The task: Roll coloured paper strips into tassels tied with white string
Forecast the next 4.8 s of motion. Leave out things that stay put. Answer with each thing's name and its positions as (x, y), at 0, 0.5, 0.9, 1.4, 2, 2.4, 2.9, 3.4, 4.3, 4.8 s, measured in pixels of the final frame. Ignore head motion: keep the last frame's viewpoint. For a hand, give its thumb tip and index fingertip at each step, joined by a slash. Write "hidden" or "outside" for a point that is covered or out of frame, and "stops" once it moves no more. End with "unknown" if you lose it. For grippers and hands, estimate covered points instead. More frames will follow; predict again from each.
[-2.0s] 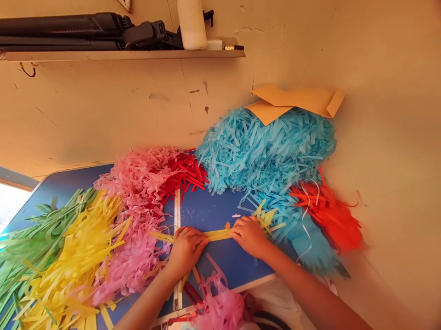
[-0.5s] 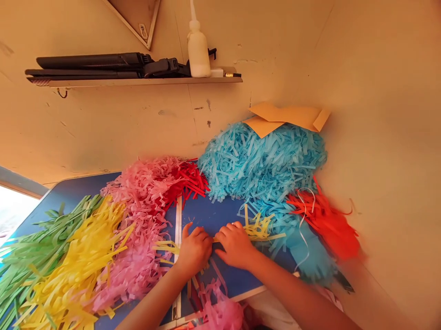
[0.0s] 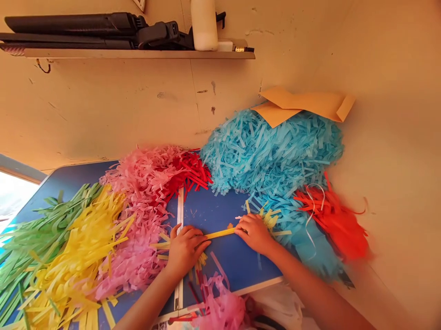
yellow fringed paper tassel: (220, 234) (220, 235) (221, 235) (222, 235) (221, 232) (223, 232) (222, 229) (221, 229) (231, 287) (217, 255)
left hand: (206, 238)/(207, 240) (206, 235)/(206, 240) (213, 239)/(218, 240) (218, 235)/(217, 239) (216, 234)/(216, 236) (211, 235)/(213, 239) (208, 231)/(207, 234) (217, 233)/(221, 236) (221, 255)/(228, 256) (218, 263)/(222, 264)
right hand: (236, 229)/(237, 232) (235, 226)/(239, 231) (229, 233)/(229, 233) (227, 230)/(230, 233) (223, 231)/(226, 231) (233, 229)/(233, 232) (232, 223)/(238, 229) (224, 230)/(226, 235) (227, 257)/(229, 259) (227, 259)/(227, 261)

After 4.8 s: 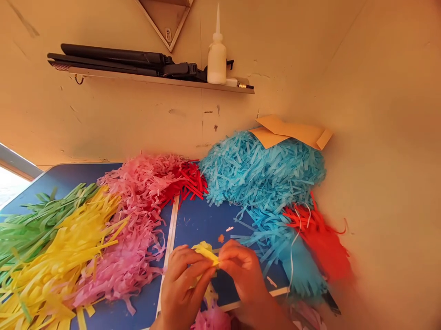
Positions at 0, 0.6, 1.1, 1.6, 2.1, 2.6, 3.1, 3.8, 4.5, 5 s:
yellow fringed paper tassel: (209, 258) (213, 273) (200, 299) (201, 300) (207, 304) (206, 320) (203, 319) (211, 311) (211, 274) (211, 282)
left hand: (210, 267)/(213, 267) (208, 270)/(215, 272) (207, 261)/(205, 269) (213, 259)/(214, 263) (214, 264)/(219, 266) (217, 266)/(222, 265) (217, 267)/(221, 268) (216, 268)/(225, 270) (220, 266)/(219, 266) (213, 261)/(207, 269)
right hand: (218, 262)/(218, 265) (217, 268)/(218, 269) (244, 209)/(240, 210) (229, 246)/(227, 248) (225, 262)/(226, 260) (226, 264)/(226, 262) (228, 263)/(229, 258) (229, 267)/(226, 264) (263, 245)/(259, 235) (315, 217)/(307, 218)

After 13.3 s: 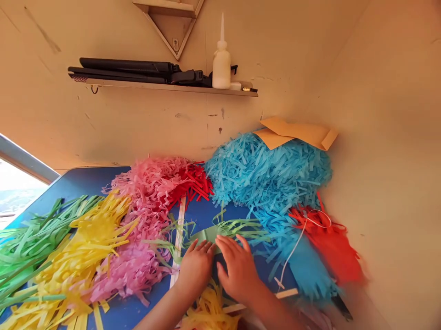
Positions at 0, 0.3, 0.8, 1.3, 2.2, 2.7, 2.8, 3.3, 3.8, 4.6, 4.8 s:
left hand: (208, 255)/(217, 244) (204, 256)/(214, 248) (209, 261)/(218, 254) (203, 242)/(202, 246) (206, 243)/(209, 244) (196, 250)/(207, 245) (195, 250)/(206, 242) (199, 247)/(204, 249) (201, 238)/(198, 245) (204, 244)/(205, 247) (204, 249)/(206, 244)
right hand: (225, 256)/(218, 239) (241, 236)/(227, 233) (225, 258)/(216, 252) (223, 236)/(223, 239) (225, 233)/(223, 229) (232, 244)/(222, 240) (233, 244)/(223, 240) (227, 241)/(224, 244) (223, 232)/(227, 238) (222, 235)/(220, 236) (222, 243)/(218, 239)

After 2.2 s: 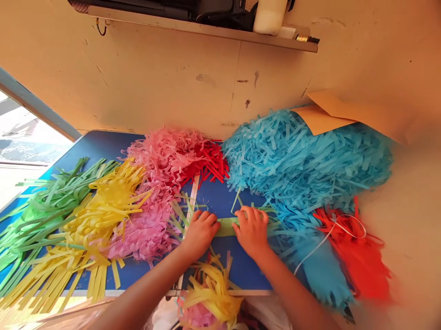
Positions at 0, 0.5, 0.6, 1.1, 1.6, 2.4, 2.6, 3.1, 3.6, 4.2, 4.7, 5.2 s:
left hand: (216, 226)/(218, 227) (206, 231)/(216, 228) (205, 231)/(216, 226) (209, 229)/(214, 231) (211, 220)/(207, 225) (214, 227)/(214, 229) (213, 231)/(216, 227) (217, 228)/(217, 225) (214, 224)/(216, 225) (208, 222)/(207, 226) (208, 222)/(206, 226) (214, 226)/(215, 228)
right hand: (237, 220)/(235, 215) (243, 232)/(233, 226) (244, 232)/(234, 226) (237, 228)/(234, 230) (235, 218)/(238, 224) (234, 221)/(231, 222) (233, 229)/(228, 224) (237, 218)/(230, 215) (225, 223)/(224, 228) (234, 220)/(236, 223) (236, 217)/(238, 222) (226, 224)/(228, 228)

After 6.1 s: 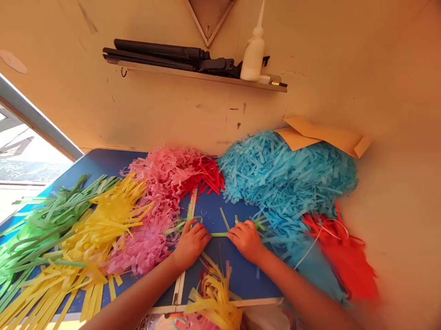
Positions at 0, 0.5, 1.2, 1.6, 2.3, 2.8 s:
green fringed paper tassel: (219, 235) (219, 236) (220, 233) (237, 260) (231, 280) (213, 276)
left hand: (209, 237)/(212, 238) (207, 235)/(204, 237) (214, 236)/(217, 237) (217, 244)/(228, 245) (227, 263)/(233, 260) (218, 242)/(218, 249)
right hand: (229, 235)/(226, 236) (233, 233)/(236, 235) (225, 232)/(225, 238) (226, 241)/(224, 250) (231, 261)/(232, 260) (250, 203)/(247, 204)

